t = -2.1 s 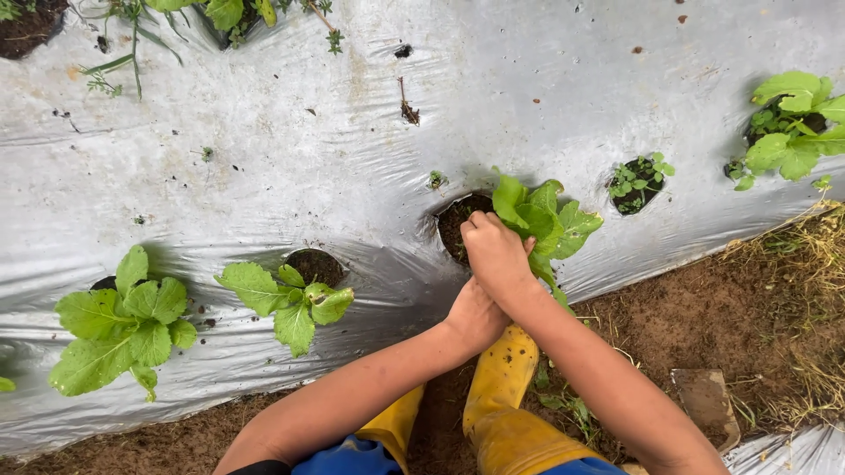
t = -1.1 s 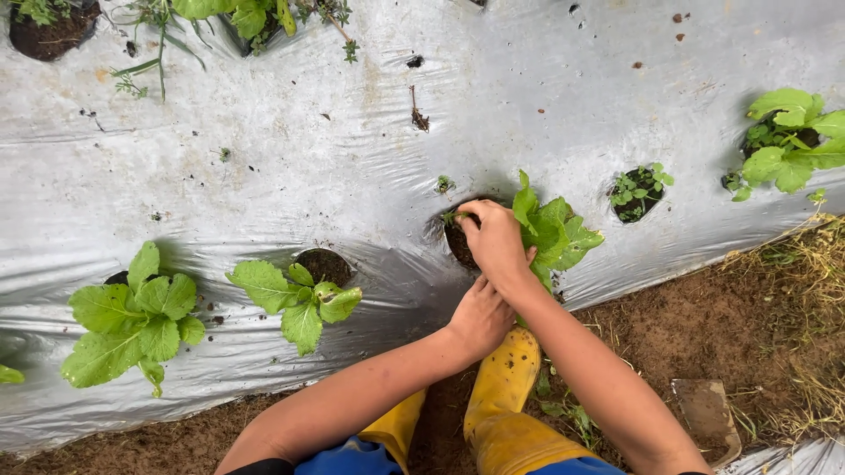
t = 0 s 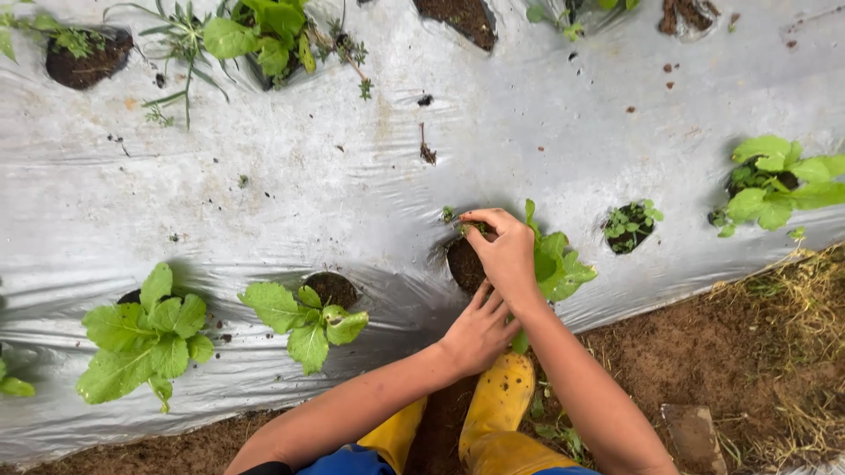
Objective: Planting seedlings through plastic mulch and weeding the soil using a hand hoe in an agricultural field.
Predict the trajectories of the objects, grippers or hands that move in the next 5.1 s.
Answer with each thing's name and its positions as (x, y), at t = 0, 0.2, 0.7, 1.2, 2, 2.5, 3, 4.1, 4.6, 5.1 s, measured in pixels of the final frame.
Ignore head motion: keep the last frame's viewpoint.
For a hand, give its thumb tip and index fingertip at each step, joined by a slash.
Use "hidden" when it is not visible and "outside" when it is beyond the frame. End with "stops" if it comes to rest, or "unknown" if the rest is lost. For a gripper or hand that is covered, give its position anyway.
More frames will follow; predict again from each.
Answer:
small tuft of weeds: (470, 228) (453, 222) (443, 243) (449, 232) (453, 235) (449, 230) (467, 219) (632, 466) (577, 389) (577, 389)
left hand: (504, 341)/(532, 305) (514, 329)/(541, 295) (515, 322)/(541, 288) (505, 326)/(528, 295) (507, 322)/(527, 292) (507, 321)/(529, 296) (505, 326)/(516, 310) (559, 452)/(561, 436) (614, 407)/(610, 392) (652, 381)/(646, 361)
right hand: (470, 229)/(461, 216) (453, 223)/(452, 200) (445, 218)/(446, 213) (446, 222)/(441, 206) (451, 222)/(447, 212) (463, 216)/(450, 212) (463, 217)/(454, 209) outside (655, 453)/(640, 425) (677, 411)/(664, 387)

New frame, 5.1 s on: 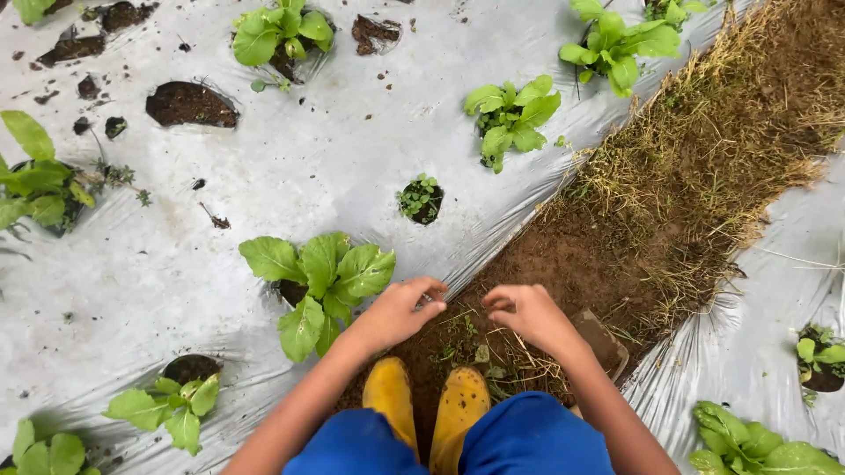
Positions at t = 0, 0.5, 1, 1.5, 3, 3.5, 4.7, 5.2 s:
clump of small-leaved weeds: (420, 198) (420, 198) (420, 198) (418, 190) (427, 192) (421, 180) (436, 208) (454, 207)
left hand: (442, 304)/(446, 290) (439, 258)/(439, 245) (404, 226)/(403, 218) (402, 216)/(401, 213) (416, 230)/(415, 228) (414, 218)/(413, 215) (412, 195)/(419, 188) (412, 195)/(413, 201)
right hand: (496, 317)/(483, 304) (481, 243)/(473, 236) (413, 211)/(412, 188) (407, 203)/(405, 192) (434, 210)/(431, 204) (421, 194)/(419, 170) (444, 222)/(437, 214) (453, 216)/(444, 211)

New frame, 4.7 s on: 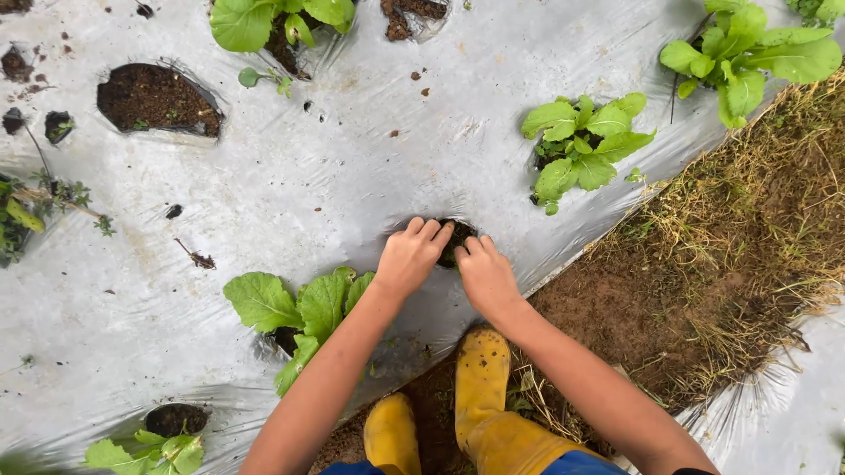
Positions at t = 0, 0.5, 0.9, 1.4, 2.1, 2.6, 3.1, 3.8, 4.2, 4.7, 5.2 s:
clump of small-leaved weeds: (462, 248) (486, 267) (488, 255) (531, 296) (611, 372) outside (664, 466) (698, 441) hidden hidden hidden
left hand: (436, 235)/(445, 229) (435, 233)/(436, 241) (431, 250)/(430, 256) (434, 245)/(431, 252) (569, 355)/(573, 348) outside (629, 461)/(650, 451) (674, 338)/(695, 321) (597, 227)/(600, 215) (559, 188)/(563, 163) (621, 123)/(631, 118)
right hand: (469, 262)/(462, 253) (483, 273)/(473, 266) (485, 259)/(471, 250) (460, 267)/(455, 260) (591, 371)/(586, 347) outside outside/(654, 455) (722, 404)/(709, 372) (709, 296)/(702, 289) (573, 226)/(564, 219) (546, 200)/(540, 187)

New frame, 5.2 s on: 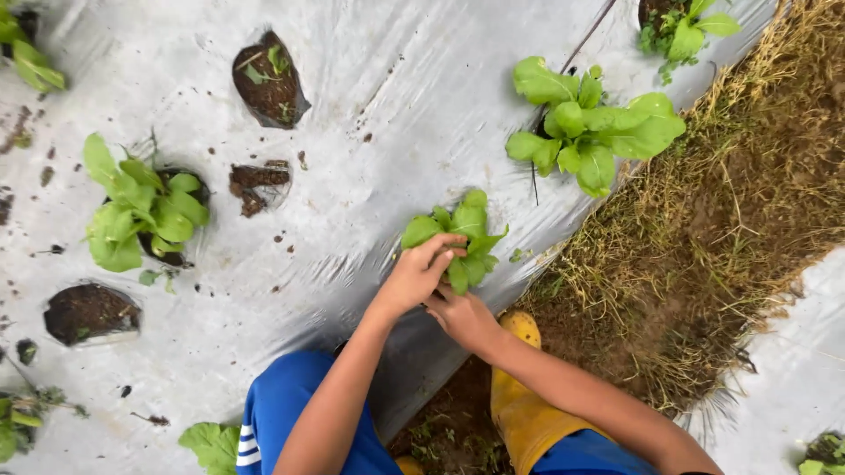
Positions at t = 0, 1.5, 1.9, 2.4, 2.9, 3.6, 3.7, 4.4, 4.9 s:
bunch of green weed sprigs: hidden (426, 251) (430, 257) (450, 223) (423, 265) (419, 281) (420, 282) (436, 251) (449, 225)
left hand: (451, 254)/(467, 239) (496, 313)/(495, 281) (495, 318)/(492, 284) (490, 321)/(492, 277) (497, 324)/(495, 291) (495, 327)/(496, 293) (495, 326)/(496, 290) (491, 324)/(492, 284) (492, 324)/(497, 283)
right hand: (426, 307)/(418, 297) (435, 261)/(435, 229) (442, 251)/(433, 245) (452, 240)/(445, 231) (433, 262)/(425, 253) (430, 268)/(420, 260) (438, 268)/(428, 264) (453, 244)/(452, 238) (451, 239)/(446, 231)

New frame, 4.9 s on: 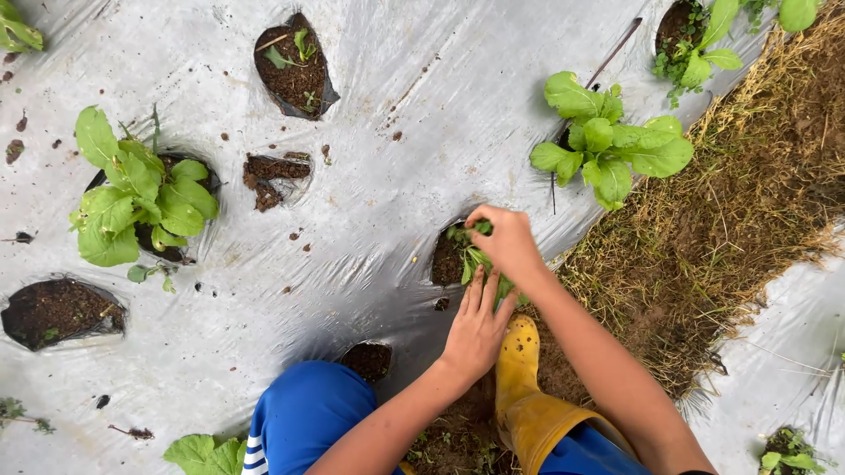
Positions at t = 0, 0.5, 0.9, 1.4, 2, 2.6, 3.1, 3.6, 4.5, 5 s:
bunch of green weed sprigs: (473, 231) (470, 236) (468, 240) (577, 231) (491, 256) (481, 245) (474, 236) (489, 241) (497, 266) (502, 281)
left hand: (505, 330)/(513, 289) (504, 333)/(513, 294) (508, 342)/(525, 310) (487, 289)/(503, 272) (452, 246)/(455, 236) (439, 246)/(448, 227) (438, 249)/(441, 226) (440, 251)/(442, 226) (441, 253)/(443, 225) (459, 264)/(469, 238)
right hand: (472, 244)/(469, 236) (466, 255)/(461, 251) (472, 255)/(467, 251) (574, 237)/(568, 227) (497, 260)/(492, 254) (462, 236)/(456, 233) (482, 242)/(476, 235) (464, 245)/(459, 247) (467, 269)/(463, 266) (516, 285)/(510, 278)

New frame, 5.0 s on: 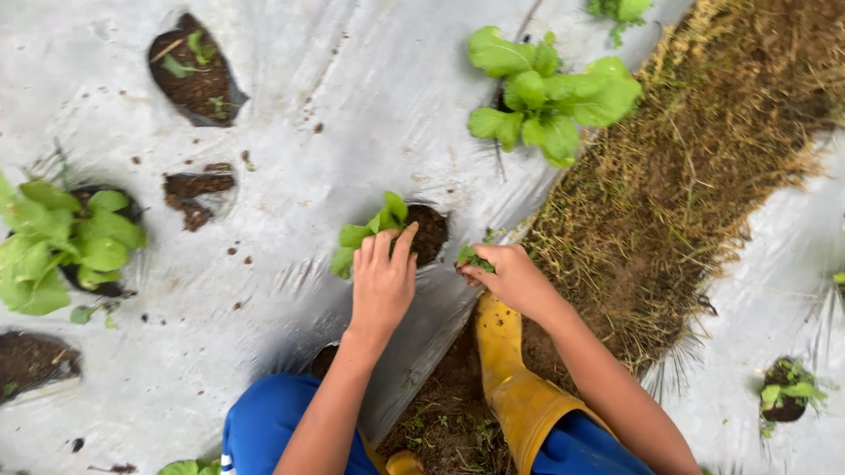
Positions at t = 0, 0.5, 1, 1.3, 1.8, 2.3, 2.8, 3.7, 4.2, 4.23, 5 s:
hand hoe with wooden handle: hidden (550, 412) (550, 412) (550, 412) (539, 412) (556, 393) (515, 389) (564, 408) (627, 398) (634, 395) (597, 299)
bunch of green weed sprigs: (473, 260) (593, 303) (572, 275) stops
left hand: (411, 254)/(414, 226) (504, 337)/(518, 317) (592, 429)/(609, 410) outside outside (480, 452)/(481, 426) (496, 471)/(507, 457) outside outside outside/(591, 474) (590, 396)/(599, 391)
right hand: (473, 266)/(467, 259) (623, 339)/(615, 297) (684, 411)/(690, 402) outside outside outside outside outside outside outside (636, 369)/(633, 367)

